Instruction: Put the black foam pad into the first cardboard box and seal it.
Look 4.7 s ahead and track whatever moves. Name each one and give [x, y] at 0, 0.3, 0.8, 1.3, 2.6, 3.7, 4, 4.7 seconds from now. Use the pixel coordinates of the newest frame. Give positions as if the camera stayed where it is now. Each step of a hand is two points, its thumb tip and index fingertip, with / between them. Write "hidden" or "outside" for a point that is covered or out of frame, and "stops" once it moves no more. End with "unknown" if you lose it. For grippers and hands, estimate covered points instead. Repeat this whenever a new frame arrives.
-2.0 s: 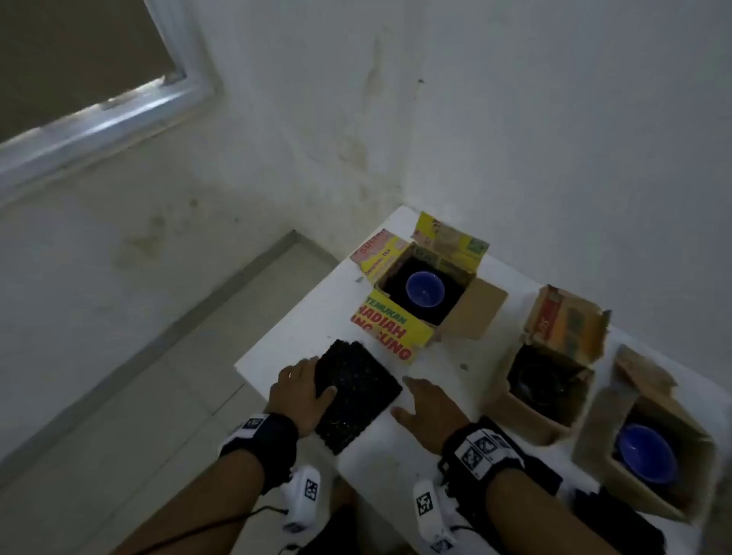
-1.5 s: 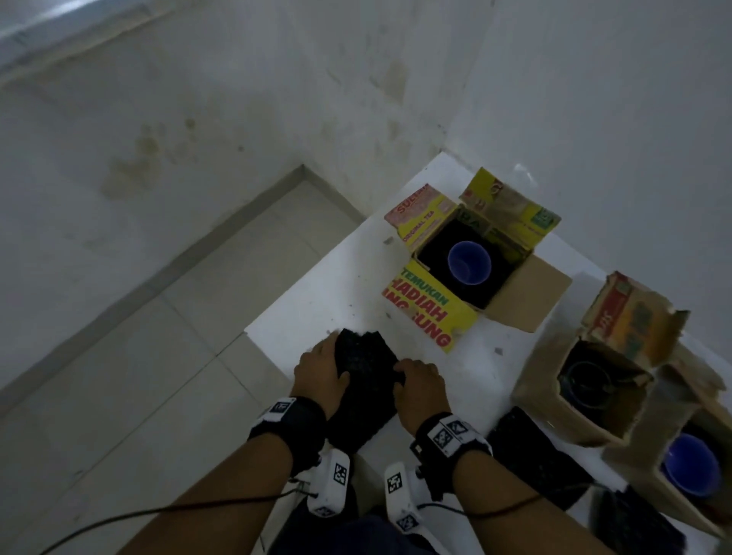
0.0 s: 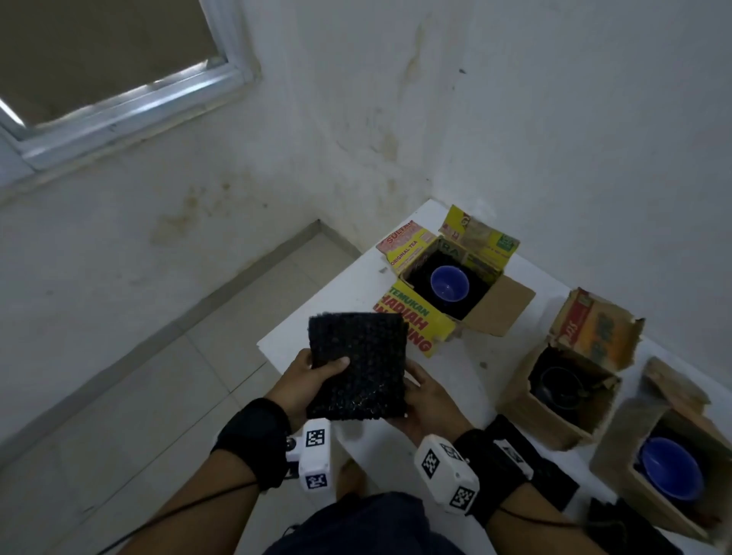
black foam pad: [358, 365] [371, 344] [432, 283] [450, 268] [451, 273] [452, 273] [448, 274] hidden
left hand: [349, 356]/[340, 350] [358, 343]/[359, 333] [419, 260]/[413, 281] [437, 257]/[426, 250] [432, 288]/[452, 268] [428, 294]/[452, 268] [408, 230]/[392, 211] [385, 293]/[424, 276]
right hand: [389, 392]/[383, 362] [419, 336]/[405, 334] [453, 290]/[477, 284] [467, 272]/[481, 265] [444, 304]/[465, 266] [442, 297]/[466, 262] [506, 288]/[538, 278] [458, 292]/[471, 279]

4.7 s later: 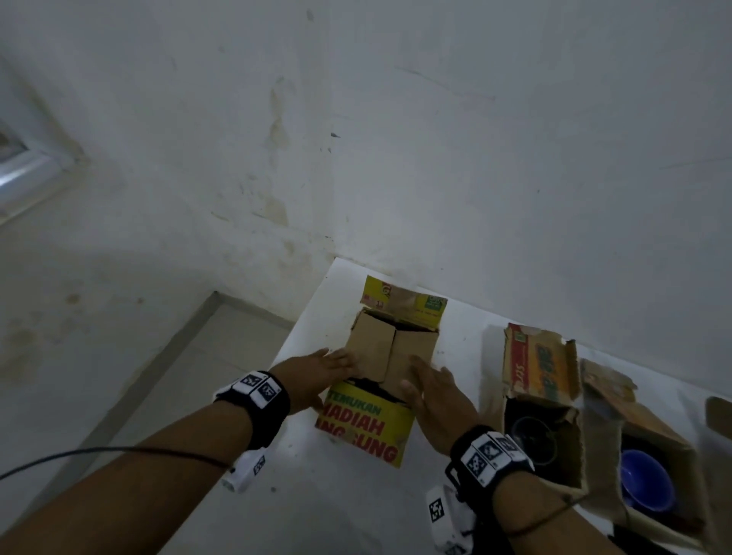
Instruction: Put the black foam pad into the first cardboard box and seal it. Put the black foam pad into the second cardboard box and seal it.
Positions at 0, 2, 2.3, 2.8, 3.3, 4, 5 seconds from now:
left hand: [323, 400]/[360, 363] [372, 389]/[381, 363] [386, 373]/[390, 350] [370, 379]/[375, 377] [367, 378]/[379, 342] [367, 393]/[377, 347] [405, 448]/[406, 436]
right hand: [407, 383]/[412, 356] [409, 371]/[401, 351] [408, 369]/[398, 350] [398, 367]/[399, 357] [376, 386]/[393, 350] [374, 393]/[380, 354] [435, 485]/[424, 460]

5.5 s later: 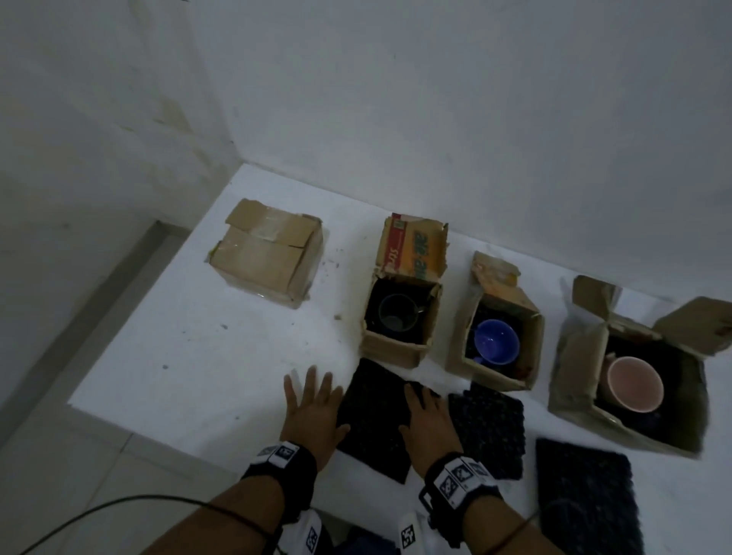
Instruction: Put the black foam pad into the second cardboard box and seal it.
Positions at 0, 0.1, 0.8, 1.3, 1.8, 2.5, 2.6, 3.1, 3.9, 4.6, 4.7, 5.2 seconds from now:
black foam pad: [376, 417] [377, 419] [386, 358] [407, 294] [401, 299] [403, 299] [403, 304] [400, 306] [397, 314] [404, 304] [403, 304] [404, 319]
left hand: [343, 449]/[331, 420] [340, 441]/[339, 420] [358, 341]/[360, 339] [376, 284]/[375, 283] [384, 307]/[399, 293] [389, 294]/[394, 293] [392, 292]/[396, 295] [395, 292]/[394, 292] [377, 307]/[388, 292] [390, 328]/[389, 307] [393, 328]/[392, 308] [393, 249]/[380, 242]
right hand: [399, 452]/[405, 404] [408, 446]/[404, 405] [423, 351]/[445, 310] [416, 312]/[425, 283] [422, 309]/[409, 289] [409, 307]/[406, 293] [409, 311]/[406, 306] [409, 310]/[400, 298] [418, 307]/[406, 295] [406, 330]/[410, 314] [406, 324]/[411, 313] [453, 234]/[459, 240]

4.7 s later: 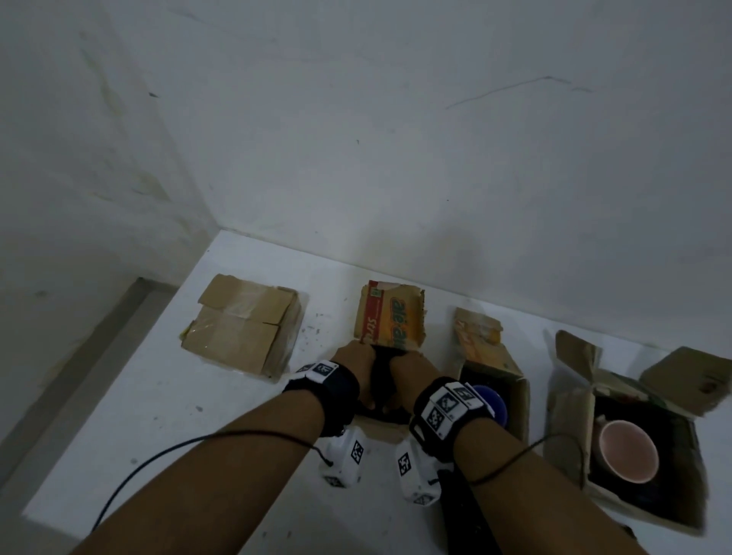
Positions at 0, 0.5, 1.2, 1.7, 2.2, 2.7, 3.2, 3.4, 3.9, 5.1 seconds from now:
black foam pad: [383, 379] [385, 396] [385, 396] [385, 396] hidden hidden hidden hidden hidden hidden
cardboard box with red and orange printed lid: [385, 370] [385, 370] [385, 398] [382, 400] [381, 398] [384, 389] [383, 384] stops
left hand: [373, 407]/[372, 382] [368, 327]/[356, 315] [350, 333]/[367, 349] [373, 402]/[358, 373] [362, 432]/[355, 393] [362, 436]/[372, 418] [356, 435]/[371, 407] [361, 440]/[363, 425] [359, 435]/[365, 407] [362, 428]/[367, 412]
right hand: [387, 402]/[393, 387] [426, 310]/[435, 311] [439, 350]/[420, 371] [420, 397]/[418, 385] [404, 430]/[398, 404] [405, 450]/[396, 419] [392, 467]/[386, 428] [379, 442]/[383, 422] [372, 433]/[379, 414] [377, 431]/[380, 409]

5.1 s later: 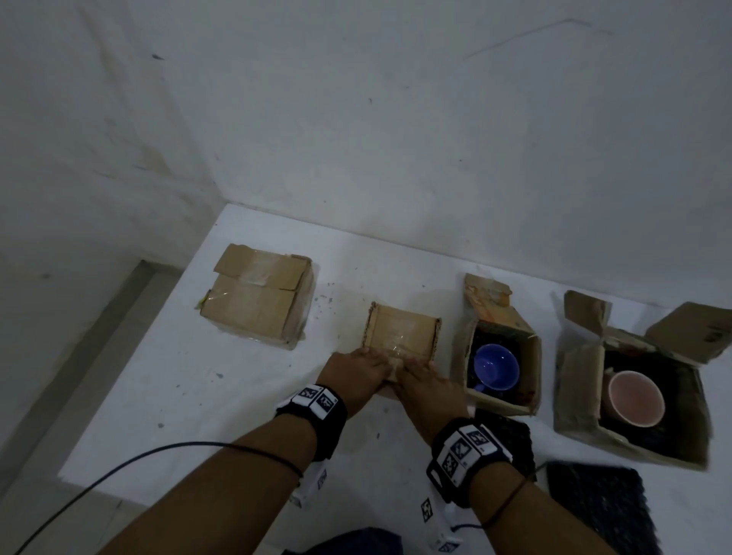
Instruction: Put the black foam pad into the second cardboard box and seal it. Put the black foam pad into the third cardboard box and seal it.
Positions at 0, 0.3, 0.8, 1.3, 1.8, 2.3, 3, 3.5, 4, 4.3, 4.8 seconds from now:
cardboard box with red and orange printed lid: [400, 341] [401, 341] [401, 342] [398, 342] [390, 347] stops
black foam pad: [511, 438] [511, 438] [511, 438] [511, 438] [498, 479] [499, 468] [508, 469] [521, 409] [510, 367] [508, 361] [502, 361]
left hand: [380, 385]/[385, 371] [386, 380]/[388, 363] [379, 377]/[393, 360] [390, 384]/[382, 378] [399, 389]/[401, 364] [493, 481]/[477, 435] [508, 463]/[493, 447] [522, 382]/[502, 389] [500, 351]/[483, 341] [486, 355]/[481, 346] [488, 381]/[490, 368]
right hand: [396, 387]/[397, 368] [393, 388]/[398, 373] [403, 412]/[401, 393] [405, 399]/[399, 383] [499, 446]/[487, 422] [512, 468]/[514, 428] [548, 454]/[536, 417] [547, 401]/[536, 390] [535, 364]/[543, 349] [528, 368]/[528, 342] [521, 380]/[510, 368]

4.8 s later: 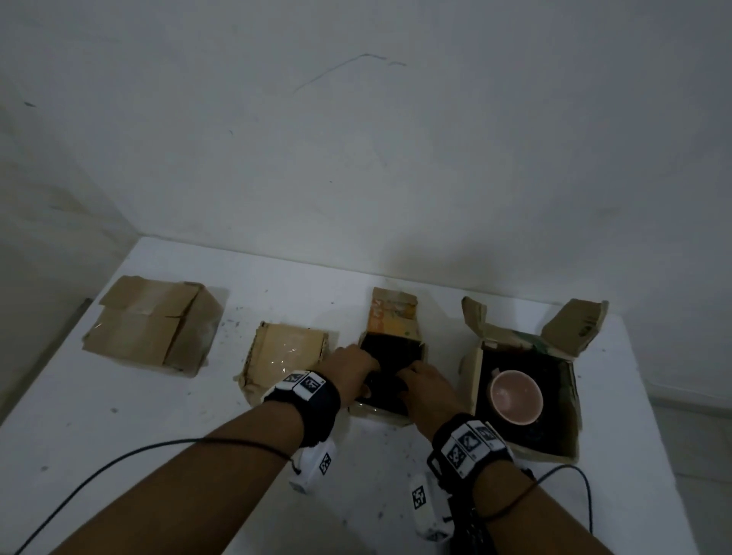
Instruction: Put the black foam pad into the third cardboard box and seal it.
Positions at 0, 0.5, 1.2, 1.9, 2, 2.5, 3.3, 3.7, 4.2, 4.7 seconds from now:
narrow cardboard box with orange lid: [389, 366] [389, 366] [389, 366] [389, 366] [389, 366] [386, 360] [387, 376] [386, 386] [387, 382] [389, 374]
left hand: [369, 392]/[375, 379] [375, 372]/[371, 372] [366, 395]/[377, 371] [366, 392]/[378, 362] [364, 386]/[376, 361] [350, 363]/[367, 335] [349, 327]/[368, 341] [369, 408]/[368, 390] [368, 424]/[378, 385] [366, 410]/[381, 384]
right hand: [403, 388]/[396, 377] [406, 381]/[398, 379] [404, 384]/[395, 360] [395, 389]/[386, 359] [395, 389]/[386, 358] [424, 306]/[419, 332] [435, 338]/[423, 334] [409, 426]/[407, 399] [410, 430]/[393, 397] [388, 442]/[389, 401]

